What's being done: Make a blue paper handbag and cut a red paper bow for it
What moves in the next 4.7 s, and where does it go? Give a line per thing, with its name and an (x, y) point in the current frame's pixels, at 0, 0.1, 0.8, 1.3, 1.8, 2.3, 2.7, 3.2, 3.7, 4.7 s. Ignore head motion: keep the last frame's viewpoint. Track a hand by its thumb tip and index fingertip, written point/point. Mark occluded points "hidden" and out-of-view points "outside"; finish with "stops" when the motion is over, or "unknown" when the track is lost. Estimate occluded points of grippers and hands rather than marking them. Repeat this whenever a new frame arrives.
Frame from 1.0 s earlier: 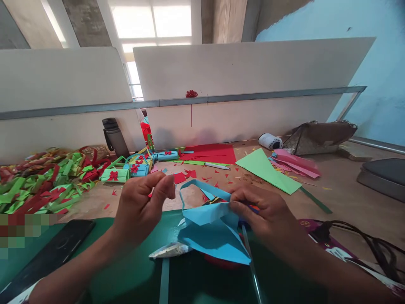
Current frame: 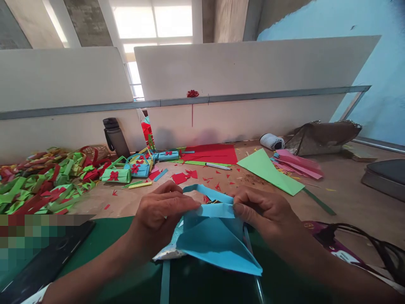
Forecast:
blue paper handbag: (215, 236) (213, 236) (216, 248) (218, 253) (219, 257) (221, 252) (218, 246) (219, 247) (216, 258) (204, 257)
left hand: (191, 208)/(205, 209) (190, 206)/(204, 203) (202, 215)/(210, 218) (203, 219)/(215, 216) (193, 218)/(202, 219) (195, 207)/(202, 206) (196, 203)/(201, 203) (198, 208)/(201, 202) (207, 218)/(210, 225) (206, 217)/(215, 227)
right hand: (233, 204)/(239, 220) (232, 204)/(239, 220) (226, 211)/(228, 228) (228, 216)/(214, 215) (237, 223)/(228, 228) (240, 220)/(231, 227) (232, 211)/(224, 209) (235, 207)/(227, 209) (222, 215)/(214, 210) (223, 241)/(206, 228)

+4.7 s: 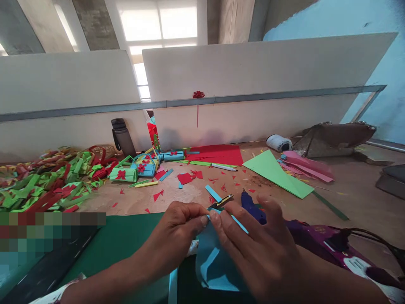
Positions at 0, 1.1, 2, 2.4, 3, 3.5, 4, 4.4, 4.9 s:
blue paper handbag: (214, 258) (211, 259) (211, 253) (218, 250) (219, 252) (209, 245) (212, 247) (221, 241) (228, 243)
left hand: (215, 218)/(224, 228) (212, 220)/(215, 228) (210, 205)/(207, 221) (210, 218)/(210, 223) (212, 216)/(213, 220) (210, 213)/(213, 216) (209, 215)/(216, 216) (209, 212)/(205, 223) (211, 212)/(204, 223)
right hand: (234, 242)/(215, 229) (228, 243)/(210, 223) (222, 232)/(208, 211) (225, 214)/(215, 212) (222, 209)/(217, 215) (230, 228)/(212, 221) (230, 238)/(211, 224) (230, 211)/(217, 209) (234, 216)/(222, 216)

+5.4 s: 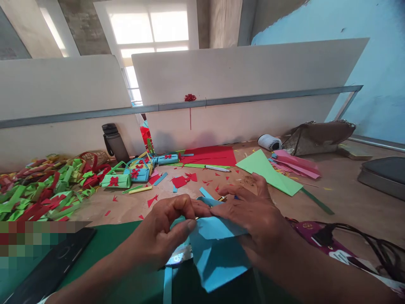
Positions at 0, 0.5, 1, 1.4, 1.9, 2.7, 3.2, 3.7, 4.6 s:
blue paper handbag: (218, 248) (216, 249) (216, 254) (209, 241) (207, 231) (215, 235) (203, 227) (208, 227) (207, 228)
left hand: (199, 219)/(193, 229) (192, 226)/(197, 237) (196, 228)/(204, 242) (194, 221)/(204, 224) (190, 215)/(196, 225) (193, 214)/(197, 227) (184, 215)/(190, 222) (184, 220)/(194, 224) (189, 216)/(195, 227)
right hand: (223, 223)/(207, 216) (218, 224)/(209, 225) (220, 227)/(217, 231) (217, 219)/(219, 234) (218, 227)/(212, 208) (231, 213)/(224, 218) (218, 218)/(206, 208) (223, 211)/(217, 215) (219, 213)/(218, 224)

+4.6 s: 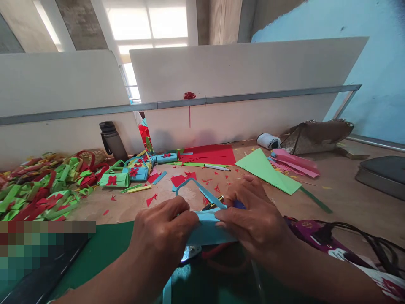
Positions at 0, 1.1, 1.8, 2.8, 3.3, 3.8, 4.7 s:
blue paper handbag: (208, 228) (208, 236) (209, 231) (212, 233) (215, 231) (215, 236) (214, 239)
left hand: (190, 216)/(196, 227) (201, 224)/(200, 242) (194, 217)/(194, 236) (190, 215)/(200, 227) (186, 207)/(194, 219) (199, 218)/(209, 230) (202, 212)/(204, 220)
right hand: (220, 213)/(219, 224) (221, 228)/(220, 239) (234, 220)/(230, 233) (236, 213)/(227, 228) (241, 210)/(230, 221) (228, 219)/(222, 229) (231, 214)/(226, 226)

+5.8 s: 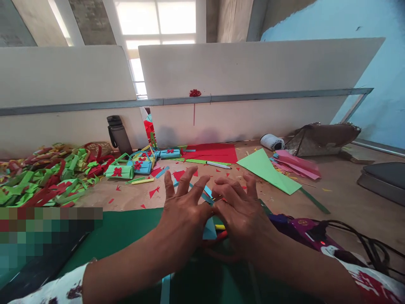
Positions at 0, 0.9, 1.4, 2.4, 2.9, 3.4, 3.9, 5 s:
blue paper handbag: (209, 227) (211, 225) (210, 213) (213, 211) (212, 210) (216, 221) (219, 225) (220, 223)
left hand: (214, 209)/(215, 215) (214, 210)/(217, 210) (214, 213)/(212, 213) (210, 209)/(212, 211) (198, 195)/(199, 202) (208, 203)/(213, 213) (207, 208)/(214, 218) (208, 220)/(217, 194)
right hand: (214, 215)/(214, 214) (220, 210)/(213, 215) (218, 211)/(211, 215) (219, 214)/(214, 215) (233, 190)/(230, 200) (225, 203)/(219, 210) (227, 208)/(219, 214) (223, 196)/(215, 202)

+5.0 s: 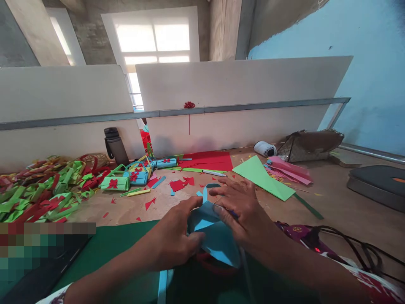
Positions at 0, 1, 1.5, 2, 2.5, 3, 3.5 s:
blue paper handbag: (214, 233) (201, 223) (208, 218) (203, 219) (199, 223) stops
left hand: (203, 230)/(210, 203) (182, 200)/(196, 207) (190, 242)/(202, 202) (193, 213)/(195, 221) (186, 205)/(191, 210) (174, 200)/(207, 209) (186, 231)/(197, 215)
right hand: (216, 205)/(209, 211) (220, 205)/(209, 198) (229, 199)/(215, 190) (217, 214)/(208, 202) (215, 218)/(204, 204) (225, 208)/(208, 192) (215, 209)/(207, 197)

